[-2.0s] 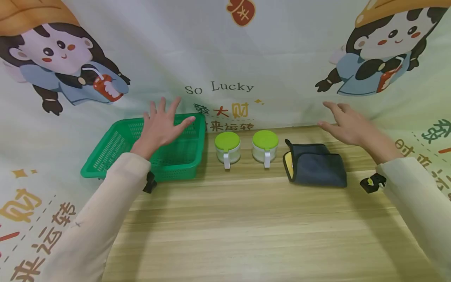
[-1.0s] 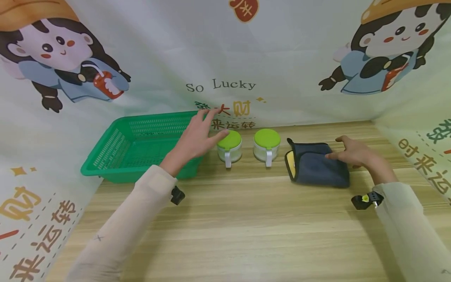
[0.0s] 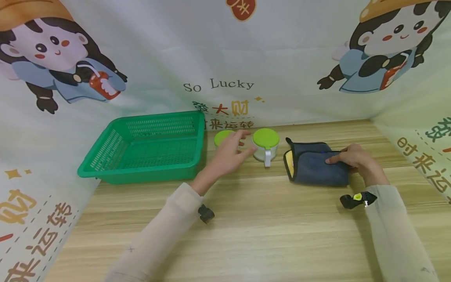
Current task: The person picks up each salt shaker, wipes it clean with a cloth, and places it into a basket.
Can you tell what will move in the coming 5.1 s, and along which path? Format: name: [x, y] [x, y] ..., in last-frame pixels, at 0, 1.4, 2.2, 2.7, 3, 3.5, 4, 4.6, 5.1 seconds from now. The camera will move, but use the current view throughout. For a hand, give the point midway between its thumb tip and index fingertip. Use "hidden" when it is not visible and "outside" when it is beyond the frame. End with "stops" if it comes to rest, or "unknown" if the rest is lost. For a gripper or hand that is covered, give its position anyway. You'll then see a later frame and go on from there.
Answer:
green-lidded salt jar with handle: [266, 145] [266, 145] [265, 143] [265, 143] [265, 142] [264, 141] [263, 138] [261, 134] [262, 133]
dark blue and yellow cloth: [316, 164] [318, 162] [321, 157] [327, 148] [327, 142] [323, 137] [314, 133] [299, 135] [286, 138]
left hand: [246, 140] [258, 154] [265, 157] [266, 154] [265, 153] [262, 153] [260, 151] stops
right hand: [322, 156] [316, 153] [319, 142] [322, 130] [322, 127] [316, 124] [307, 120] [292, 124] [276, 129]

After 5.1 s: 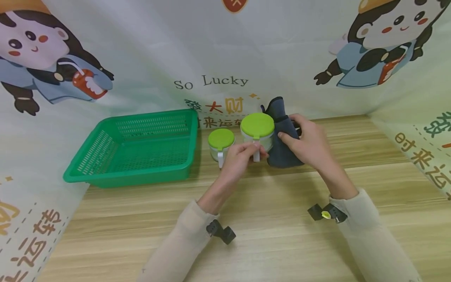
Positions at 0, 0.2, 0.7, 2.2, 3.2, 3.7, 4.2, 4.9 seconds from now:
green-lidded salt jar with handle: [257, 132] [252, 131] [253, 129] [244, 127] [247, 127] [244, 125] [251, 128] [251, 129]
dark blue and yellow cloth: [283, 137] [278, 140] [277, 139] [264, 151] [268, 156] [267, 157] [272, 141] [271, 139]
left hand: [255, 147] [252, 144] [251, 145] [245, 142] [247, 142] [244, 139] [248, 143] [248, 143]
right hand: [272, 128] [267, 132] [270, 130] [253, 143] [256, 140] [261, 136] [266, 129] [264, 130]

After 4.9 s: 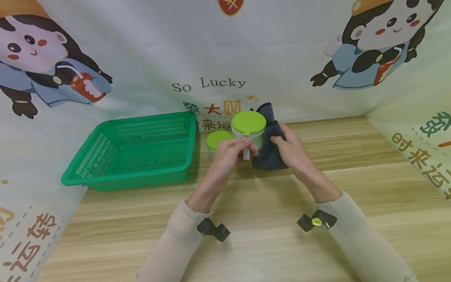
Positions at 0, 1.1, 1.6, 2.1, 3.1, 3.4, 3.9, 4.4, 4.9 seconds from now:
green-lidded salt jar with handle: [249, 130] [243, 128] [249, 132] [249, 131] [251, 131] [253, 133] [260, 133] [256, 133] [264, 136]
dark blue and yellow cloth: [269, 140] [267, 135] [270, 129] [270, 131] [273, 130] [275, 130] [277, 125] [277, 127] [277, 122]
right hand: [262, 131] [256, 127] [262, 123] [262, 126] [263, 125] [265, 124] [268, 122] stops

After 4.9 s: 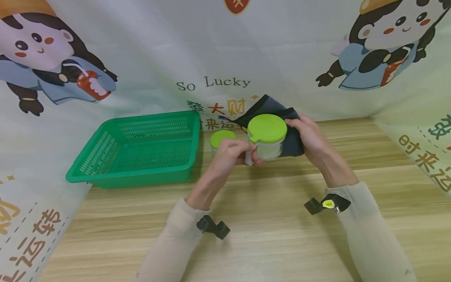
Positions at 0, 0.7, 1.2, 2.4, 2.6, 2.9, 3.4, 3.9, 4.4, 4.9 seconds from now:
green-lidded salt jar with handle: [268, 136] [251, 130] [261, 135] [282, 163] [283, 164] [279, 162] [283, 166] [280, 161] [288, 163] [278, 156]
dark blue and yellow cloth: [282, 122] [275, 130] [280, 127] [263, 136] [268, 135] [285, 135] [271, 136] [286, 131] [274, 131] [283, 126]
left hand: [247, 152] [241, 144] [232, 147] [245, 158] [246, 157] [242, 156] [246, 159] [244, 157] [251, 161] [243, 155]
right hand: [272, 120] [266, 121] [270, 119] [268, 138] [272, 137] [283, 134] [273, 136] [285, 130] [277, 132] [285, 127]

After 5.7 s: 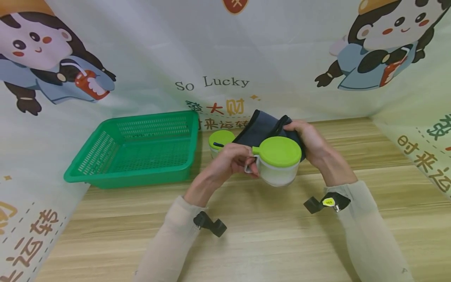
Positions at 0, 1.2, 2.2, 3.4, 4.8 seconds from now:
green-lidded salt jar with handle: [278, 161] [277, 161] [278, 165] [273, 161] [254, 137]
dark blue and yellow cloth: [271, 129] [270, 129] [270, 132] [275, 128] [279, 136]
left hand: [243, 157] [241, 157] [240, 158] [236, 156] [225, 142]
right hand: [273, 130] [273, 130] [271, 131] [278, 127] [265, 122]

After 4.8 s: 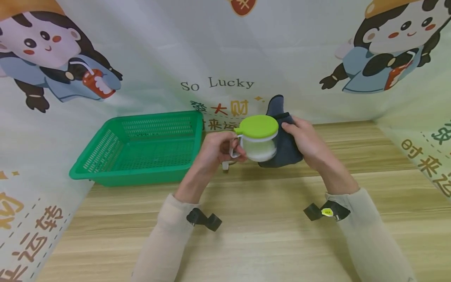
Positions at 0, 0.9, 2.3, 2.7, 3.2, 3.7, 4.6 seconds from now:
green-lidded salt jar with handle: [259, 138] [240, 127] [223, 116] [174, 117] [139, 131] [138, 143] [134, 143]
dark blue and yellow cloth: [283, 137] [263, 142] [278, 139] [283, 138] [285, 139] stops
left hand: [230, 142] [239, 139] [217, 132] [171, 128] [137, 129] [136, 139] [129, 149]
right hand: [270, 123] [251, 136] [274, 125] [279, 122] stops

